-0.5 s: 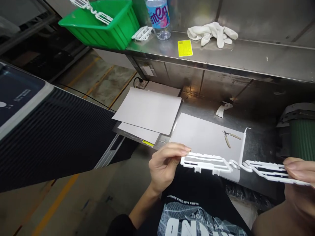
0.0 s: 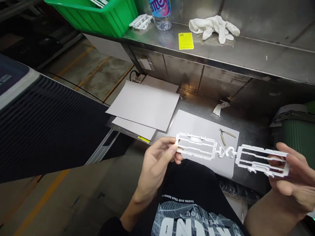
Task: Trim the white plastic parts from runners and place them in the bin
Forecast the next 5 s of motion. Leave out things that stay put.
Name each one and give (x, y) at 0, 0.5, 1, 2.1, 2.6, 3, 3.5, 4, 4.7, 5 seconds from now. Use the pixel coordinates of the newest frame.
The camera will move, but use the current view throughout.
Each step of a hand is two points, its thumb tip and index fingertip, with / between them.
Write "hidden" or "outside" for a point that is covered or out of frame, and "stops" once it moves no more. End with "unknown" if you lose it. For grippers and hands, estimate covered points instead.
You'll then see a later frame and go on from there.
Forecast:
small side cutters with beige handles: (225, 135) (225, 135) (225, 135) (224, 131) (211, 139) (193, 146) (192, 145) (195, 146) (200, 149) (202, 150)
white plastic frame part: (196, 147) (194, 152) (186, 146) (188, 148) (175, 143) (182, 144) (184, 146) (188, 147) (192, 147) (193, 147)
white plastic frame part: (262, 161) (262, 168) (255, 165) (204, 132) (195, 121) (210, 127) (213, 129) (215, 132) (212, 137) (212, 138)
white S-shaped plastic runner: (226, 152) (227, 157) (209, 153) (194, 144) (184, 132) (193, 136) (194, 137) (199, 139) (200, 141) (201, 142)
left hand: (175, 147)/(178, 141) (171, 151)/(175, 135) (168, 144)/(170, 134) (187, 149)/(187, 155) (180, 146)/(174, 137) (185, 146)/(183, 135) (186, 148)/(185, 137) (190, 151)/(190, 139) (194, 151)/(194, 141) (196, 151)/(194, 142)

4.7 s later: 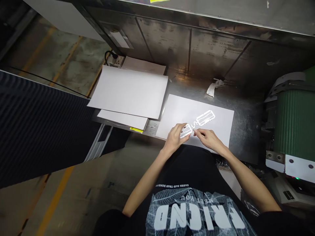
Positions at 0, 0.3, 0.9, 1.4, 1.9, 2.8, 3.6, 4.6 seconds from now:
small side cutters with beige handles: (196, 132) (198, 133) (198, 128) (207, 120) (207, 130) (201, 132) (205, 130) (206, 129)
white plastic frame part: (186, 131) (188, 131) (176, 132) hidden hidden hidden hidden hidden
white plastic frame part: (206, 118) (206, 120) (198, 125) (190, 129) (181, 125) (187, 129) (188, 128) (179, 131)
white S-shaped plastic runner: (194, 125) (196, 126) (193, 131) (198, 128) (191, 117) (199, 123) (205, 122) (183, 118)
left hand: (189, 134)/(187, 125) (191, 134)/(189, 126) (178, 129)/(178, 123) (188, 133)/(182, 116) (186, 129)/(180, 117) (191, 135)/(187, 119) (187, 138)/(178, 118) (183, 135)/(181, 122)
right hand: (194, 130)/(194, 137) (196, 131)/(197, 138) (196, 135)/(197, 129) (199, 123)/(201, 122) (203, 131)/(203, 134) (196, 134)/(196, 139) (201, 130)/(202, 139) (204, 130)/(205, 134)

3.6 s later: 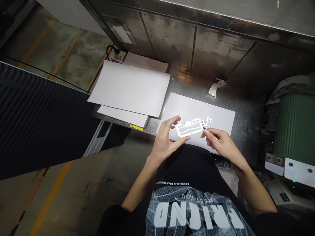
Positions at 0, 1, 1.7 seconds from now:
small side cutters with beige handles: (207, 130) (207, 130) (211, 124)
white plastic frame part: (190, 128) (180, 130) (176, 125)
white S-shaped plastic runner: (207, 122) (184, 117) (185, 117)
left hand: (188, 137)/(180, 117) (184, 135)/(182, 121) (176, 129)/(173, 118)
right hand: (203, 130)/(203, 139) (204, 130)/(206, 134) (188, 121)/(185, 113)

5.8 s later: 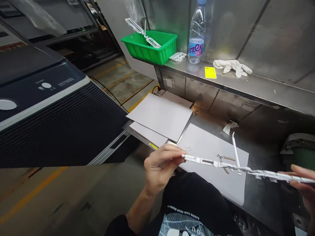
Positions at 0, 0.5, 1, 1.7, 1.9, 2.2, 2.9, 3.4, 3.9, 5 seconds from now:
small side cutters with beige handles: (225, 161) (225, 161) (225, 161) (225, 161) (225, 161) (225, 161) (225, 161) (220, 157) (216, 154) (218, 158)
white plastic frame part: (203, 161) (206, 153) (201, 150) (199, 142) (200, 143) (199, 146) (199, 156) (190, 143) (193, 146) (201, 156)
white plastic frame part: (281, 176) (260, 156) (260, 157) (257, 156) (260, 155) (249, 156) (236, 156) (201, 117) (217, 124) (235, 140)
white S-shaped plastic runner: (238, 164) (234, 153) (231, 152) (227, 148) (229, 148) (225, 154) (216, 155) (195, 129) (204, 135) (218, 149)
left hand: (181, 160)/(184, 155) (187, 156)/(190, 138) (186, 149)/(189, 135) (188, 141)/(189, 131) (187, 142)/(188, 131) (185, 141)/(186, 146) (199, 156)/(208, 144) (193, 144)/(194, 140) (200, 156)/(193, 141) (206, 161)/(207, 146)

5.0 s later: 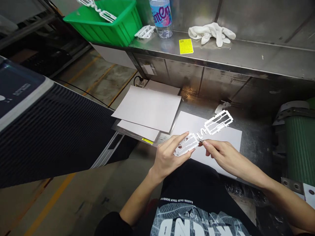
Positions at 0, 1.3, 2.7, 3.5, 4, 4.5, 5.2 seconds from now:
small side cutters with beige handles: (201, 144) (205, 139) (205, 139) (209, 142) (204, 150) stops
white plastic frame part: (186, 144) (190, 141) (183, 140) (179, 139) stops
white plastic frame part: (219, 122) (220, 125) (206, 133) (198, 148) (193, 143) (194, 142) (195, 145)
white S-shaped plastic runner: (201, 134) (206, 132) hidden (205, 143) (203, 139) (203, 139) (205, 142)
left hand: (191, 149)/(189, 133) (189, 149)/(186, 135) (187, 143)/(185, 135) (198, 156)/(196, 147) (192, 146)/(193, 138) (192, 147)/(193, 138) (193, 150)/(194, 140)
right hand: (203, 142)/(206, 156) (207, 140)/(207, 151) (203, 142)/(204, 142) (201, 143)/(205, 144) (204, 146)/(202, 152) (203, 144)/(201, 150) (203, 145)/(202, 153)

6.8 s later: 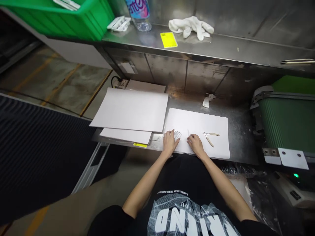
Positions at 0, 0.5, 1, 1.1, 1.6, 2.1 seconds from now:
white plastic frame part: (176, 135) (178, 138) (186, 161) (188, 168) (209, 209) (243, 215)
white plastic frame part: (177, 136) (178, 137) (183, 157) (184, 163) (204, 189) (243, 220)
white S-shaped plastic runner: (188, 134) outside hidden hidden hidden hidden
right hand: (189, 141)/(188, 139) (224, 206)/(230, 212) unknown

